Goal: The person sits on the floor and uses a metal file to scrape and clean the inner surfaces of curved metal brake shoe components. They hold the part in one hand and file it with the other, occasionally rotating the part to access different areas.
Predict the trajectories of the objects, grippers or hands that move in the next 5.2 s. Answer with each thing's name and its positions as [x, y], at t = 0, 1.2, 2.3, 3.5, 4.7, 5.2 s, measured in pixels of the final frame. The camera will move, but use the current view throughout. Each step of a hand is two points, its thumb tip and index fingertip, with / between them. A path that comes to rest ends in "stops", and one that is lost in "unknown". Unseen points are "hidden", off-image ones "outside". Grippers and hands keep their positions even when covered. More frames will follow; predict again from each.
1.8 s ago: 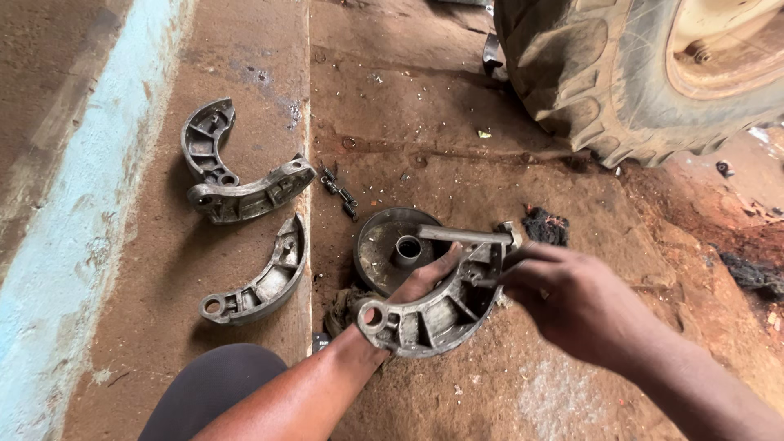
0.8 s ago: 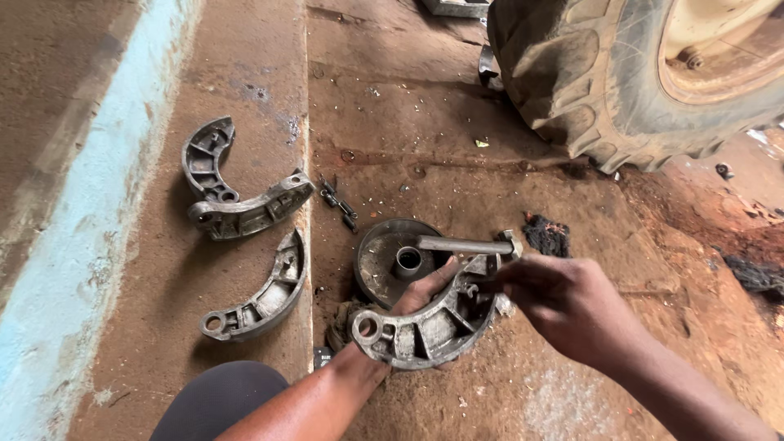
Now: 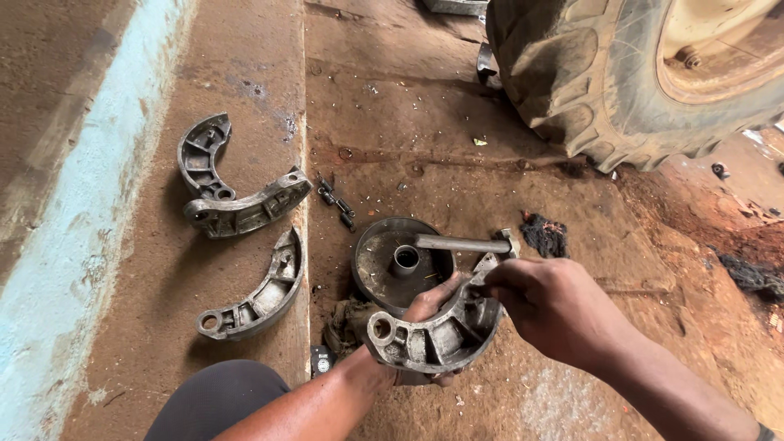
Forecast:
curved metal brake shoe: [446, 333] [442, 322] [429, 303] [436, 314] stops
flat metal file: [492, 293] [488, 298] [464, 281] [464, 303] [447, 317] [447, 318]
left hand: [458, 267]/[485, 312] [455, 262]/[482, 310] [417, 236]/[454, 251] [437, 247]/[473, 288] [438, 249]/[474, 265] [436, 251]/[472, 263]
right hand: [496, 292]/[487, 280] [495, 287]/[476, 288] [480, 289]/[466, 279] [469, 303]/[474, 312] [455, 313]/[458, 323] [453, 318]/[466, 330]

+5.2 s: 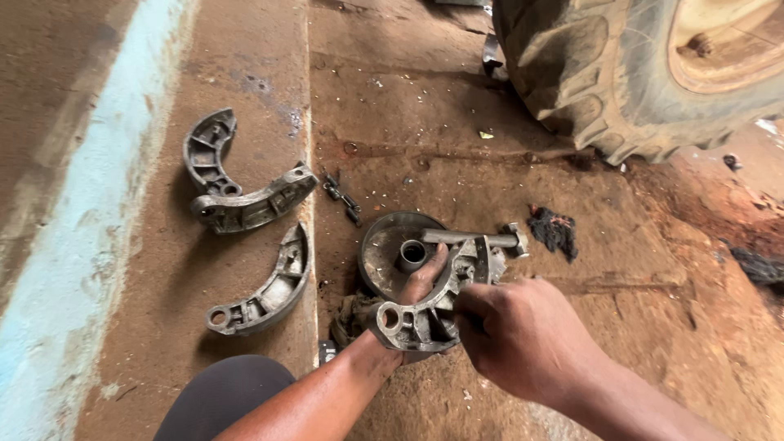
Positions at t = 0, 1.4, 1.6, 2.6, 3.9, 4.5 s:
curved metal brake shoe: [441, 306] [439, 312] [435, 309] [436, 297] [434, 282] [435, 289]
flat metal file: [453, 315] [463, 311] [457, 321] [470, 304] [456, 335] [452, 339]
left hand: [441, 247]/[478, 260] [451, 243]/[484, 269] [444, 238]/[479, 255] [438, 231]/[470, 259] [448, 237]/[456, 245] [450, 243]/[458, 252]
right hand: [459, 315]/[472, 327] [469, 300]/[470, 317] [472, 317]/[461, 327] [478, 305]/[491, 310] [483, 352]/[474, 348] [463, 351]/[451, 348]

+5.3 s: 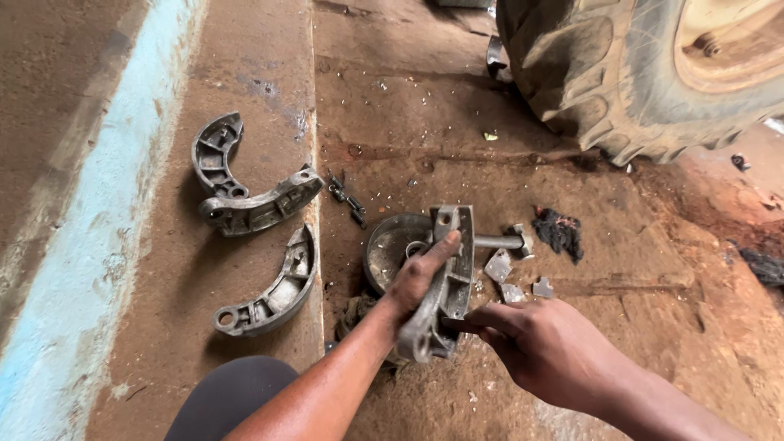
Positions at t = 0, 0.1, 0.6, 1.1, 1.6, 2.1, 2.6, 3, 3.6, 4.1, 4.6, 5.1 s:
curved metal brake shoe: [441, 289] [440, 291] [452, 307] [460, 314] [456, 311] [459, 314] [459, 311] [457, 314] [458, 313] [461, 315] [462, 308] [458, 303]
flat metal file: [463, 326] [470, 304] [495, 292] [510, 310] [505, 289] [506, 301] [496, 315] [499, 307] [497, 311] [512, 282] [506, 300] [481, 317]
left hand: [450, 240]/[464, 266] [440, 228]/[467, 251] [462, 249]/[486, 282] [480, 265]/[494, 295] [474, 259]/[494, 281] [478, 256]/[493, 289] [470, 255]/[492, 287] [474, 256]/[488, 296] [474, 254]/[493, 293] [478, 257]/[497, 292] [468, 257]/[493, 284] [468, 248]/[490, 272]
right hand: [487, 340]/[464, 327] [494, 327]/[468, 307] [527, 310]/[510, 297] [519, 324]/[491, 312] [541, 297]/[501, 281] [510, 309]/[487, 301] [504, 323]/[507, 323] [519, 311]/[508, 311] [507, 318]/[496, 315] [527, 281]/[520, 282] [528, 301]/[514, 303] [506, 330]/[501, 332]

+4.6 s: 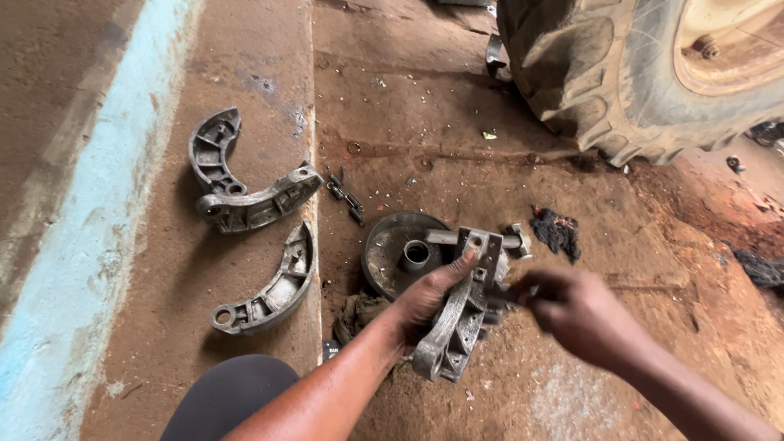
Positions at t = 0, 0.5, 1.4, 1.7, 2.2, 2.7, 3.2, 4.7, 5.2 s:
curved metal brake shoe: [461, 306] [456, 302] [457, 301] [458, 303] [461, 307] [464, 309] [460, 311] [456, 290] [478, 303]
flat metal file: [505, 298] [480, 315] [470, 316] [478, 322] [485, 335] [480, 337] [476, 325] [488, 315] [499, 312]
left hand: [467, 255]/[491, 282] [466, 247]/[488, 270] [471, 263]/[491, 285] [473, 263]/[493, 289] [479, 271]/[493, 293] [478, 277]/[494, 299] [477, 280]/[491, 301] [455, 250]/[448, 247] [474, 279]/[488, 276]
right hand: [527, 299]/[512, 301] [505, 328]/[500, 330] [487, 324]/[481, 312] [490, 335]/[482, 325] [497, 345]/[489, 341] [496, 346]/[485, 340] [490, 336]/[480, 329] [503, 318]/[495, 303] [492, 327]/[475, 302]

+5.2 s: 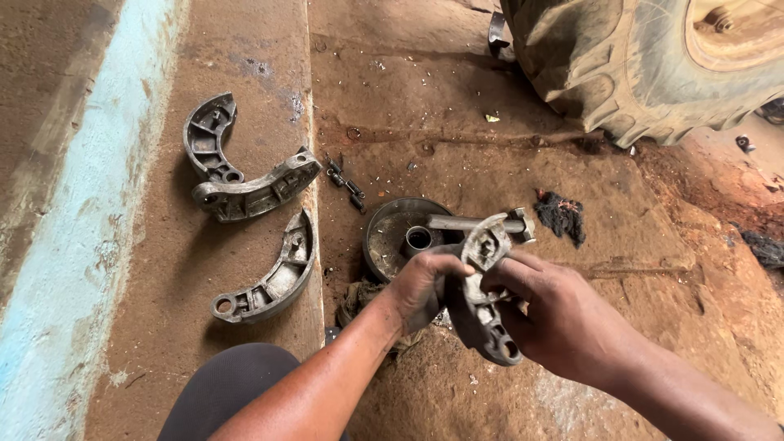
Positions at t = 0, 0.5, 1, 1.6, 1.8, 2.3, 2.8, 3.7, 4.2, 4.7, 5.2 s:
curved metal brake shoe: [478, 289] [472, 282] [464, 280] [464, 281] [463, 278] [465, 281] [464, 286] [464, 287] [465, 284] [472, 289] [474, 283]
flat metal file: [500, 298] [494, 284] [486, 285] [486, 290] [483, 287] [486, 285] [483, 290] [480, 290] [499, 258] [493, 281] [472, 299]
left hand: [474, 264]/[488, 261] [467, 236]/[498, 259] [462, 236]/[489, 259] [461, 236]/[483, 258] [464, 235]/[486, 254] [467, 238]/[488, 259] [465, 239]/[491, 257] [468, 239]/[490, 266] [458, 245]/[483, 257] [462, 254]/[494, 271] [441, 235]/[504, 281]
right hand: [492, 314]/[475, 288] [491, 301]/[490, 283] [481, 293]/[486, 294] [492, 309]/[495, 305] [494, 294]/[499, 296] [497, 288]/[503, 290] [490, 291]/[485, 280] [488, 290]/[497, 293] [524, 257]/[526, 262] [498, 285]/[497, 284] [496, 306]/[487, 309]

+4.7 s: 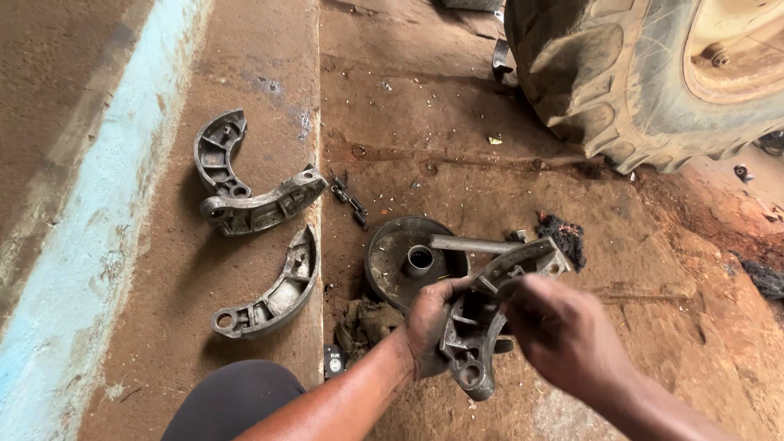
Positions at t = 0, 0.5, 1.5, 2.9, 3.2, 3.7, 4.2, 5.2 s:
curved metal brake shoe: [480, 309] [483, 303] [476, 306] [473, 280] [469, 281] [468, 278] [469, 277] [478, 290]
flat metal file: [502, 303] [481, 319] [473, 329] [486, 300] [489, 298] [475, 302] [476, 311] [492, 305]
left hand: [471, 274]/[503, 292] [451, 255]/[512, 302] [438, 243]/[511, 275] [431, 237]/[476, 244] [429, 242]/[481, 253] [442, 242]/[483, 262] [443, 237]/[482, 255] [467, 251]/[500, 273]
right hand: [507, 306]/[505, 305] [505, 327]/[495, 329] [485, 336]/[481, 333] [506, 295]/[505, 308] [494, 293]/[500, 299] [479, 302]/[472, 280] [485, 310]/[487, 318] [488, 313]/[495, 322]

